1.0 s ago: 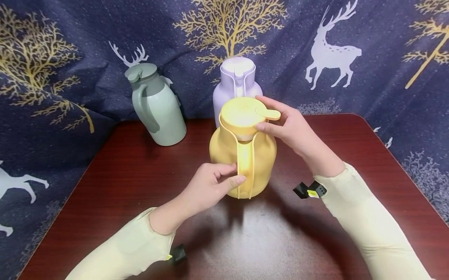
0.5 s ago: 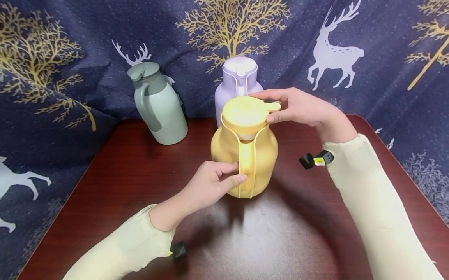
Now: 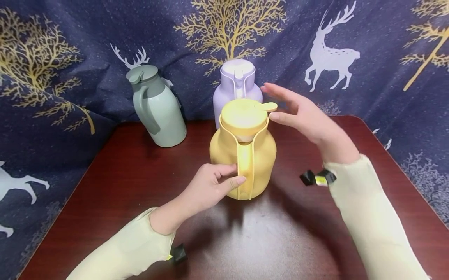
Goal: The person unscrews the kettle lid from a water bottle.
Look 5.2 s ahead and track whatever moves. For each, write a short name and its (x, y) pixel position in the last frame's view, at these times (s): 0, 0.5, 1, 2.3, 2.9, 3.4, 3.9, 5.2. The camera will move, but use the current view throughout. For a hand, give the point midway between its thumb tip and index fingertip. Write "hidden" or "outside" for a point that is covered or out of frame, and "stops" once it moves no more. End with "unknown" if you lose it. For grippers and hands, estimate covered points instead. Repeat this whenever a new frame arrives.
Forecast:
right hand: (266, 102) (267, 125) (255, 113) (253, 106) (248, 112) (247, 111) (251, 102) (249, 112)

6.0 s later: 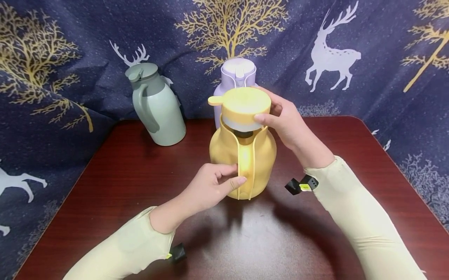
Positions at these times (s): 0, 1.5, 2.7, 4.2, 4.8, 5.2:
yellow and white kettle lid: (246, 108) (275, 97) hidden (319, 173) (321, 177) (308, 172)
right hand: (251, 99) (281, 88) unknown

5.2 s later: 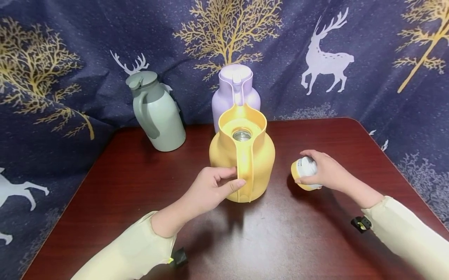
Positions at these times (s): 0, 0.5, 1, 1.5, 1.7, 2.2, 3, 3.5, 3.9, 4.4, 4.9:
yellow thermos kettle: (242, 156) (242, 156) (242, 156) (241, 155) (242, 155) (242, 155) (253, 155) (271, 150) (284, 142) (299, 130) (306, 115)
yellow and white kettle lid: (307, 173) (301, 179) (305, 178) (304, 178) (304, 178) (304, 178) (305, 177) (310, 175) (318, 171) (330, 162) (335, 148)
left hand: (246, 180) (246, 182) (245, 183) (247, 181) (247, 184) (246, 181) (254, 181) (269, 172) (284, 158) (307, 142) (322, 124)
right hand: (299, 168) (292, 175) (304, 176) (309, 178) (310, 178) (310, 178) (312, 177) (315, 175) (323, 171) (335, 162) (340, 148)

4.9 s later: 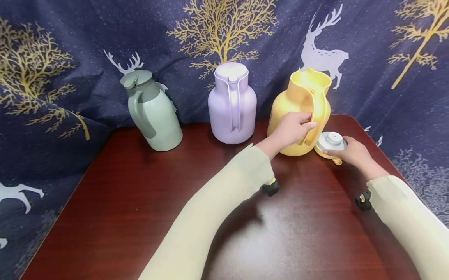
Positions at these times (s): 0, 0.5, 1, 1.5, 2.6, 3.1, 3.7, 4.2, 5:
yellow thermos kettle: (302, 113) (303, 104) (304, 100) stops
yellow and white kettle lid: (330, 145) (333, 133) (334, 126) (333, 121) (330, 118) stops
left hand: (317, 122) (317, 108) (322, 100) (324, 99) (323, 98) (321, 107) (302, 121) (274, 122) (200, 85)
right hand: (335, 145) (336, 134) (339, 129) (337, 125) (332, 122) (328, 130) (331, 133) (310, 122) (276, 78)

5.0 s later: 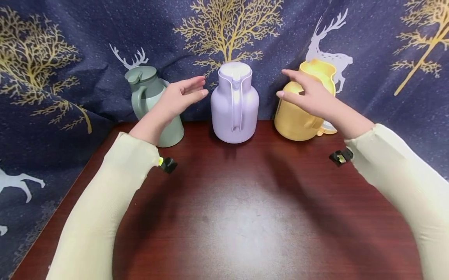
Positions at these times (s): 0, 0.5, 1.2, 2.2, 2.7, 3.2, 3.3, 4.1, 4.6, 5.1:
purple thermos kettle: (235, 105) (235, 105) (235, 105) (234, 106) (236, 111) (237, 122) (236, 123) (236, 141) (236, 146) (236, 148)
purple kettle lid: (234, 72) (234, 72) (234, 72) (235, 73) (236, 78) (237, 88) (238, 90) (237, 107) (237, 112) (238, 115)
left hand: (204, 83) (206, 71) (217, 87) (218, 93) (219, 98) unknown
right hand: (280, 80) (273, 62) (258, 79) (249, 92) (251, 97) (253, 107) (253, 110) (254, 130) (255, 136) (255, 139)

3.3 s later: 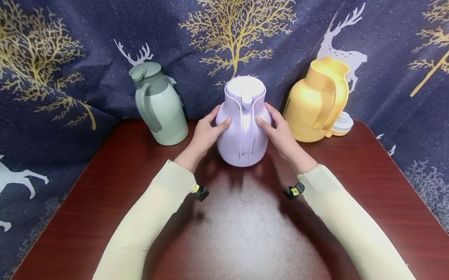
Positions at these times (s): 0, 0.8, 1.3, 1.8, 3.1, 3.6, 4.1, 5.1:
purple thermos kettle: (243, 124) (242, 144) (242, 149) (242, 151) stops
purple kettle lid: (245, 89) (244, 108) (244, 113) stops
left hand: (223, 111) (221, 131) (220, 138) (219, 140) (241, 173) stops
right hand: (261, 110) (261, 132) (261, 138) (262, 142) (264, 141) (265, 138) (249, 117) (246, 118)

